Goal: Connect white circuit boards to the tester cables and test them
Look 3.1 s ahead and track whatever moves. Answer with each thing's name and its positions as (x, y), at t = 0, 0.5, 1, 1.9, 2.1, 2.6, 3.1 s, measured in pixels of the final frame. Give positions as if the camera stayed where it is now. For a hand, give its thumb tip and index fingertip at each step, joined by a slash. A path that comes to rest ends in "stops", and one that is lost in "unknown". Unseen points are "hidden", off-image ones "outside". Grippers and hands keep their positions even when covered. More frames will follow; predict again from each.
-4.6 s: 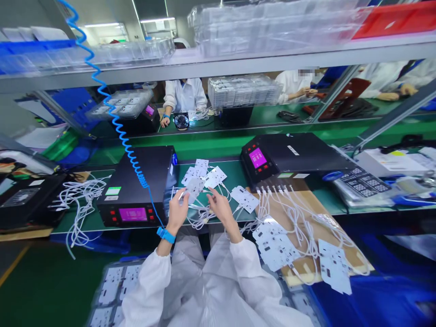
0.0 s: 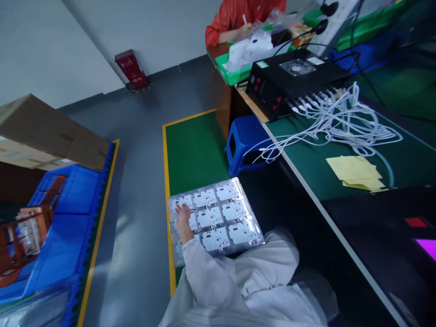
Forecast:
small bunch of white circuit boards: (187, 223) (218, 265) outside hidden hidden hidden hidden

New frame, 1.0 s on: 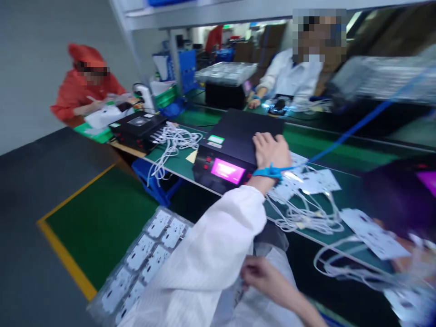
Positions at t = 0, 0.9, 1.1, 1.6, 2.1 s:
small bunch of white circuit boards: (238, 291) (252, 114) (251, 116) (253, 115) (256, 116)
left hand: (291, 152)/(277, 139) (272, 141)/(257, 125) (271, 143)/(260, 127) (277, 146)/(271, 127) (279, 148)/(274, 130)
right hand: (243, 251)/(245, 256) (263, 114)/(260, 114) (259, 120)/(256, 120) (259, 124)/(256, 121) (264, 124)/(258, 124)

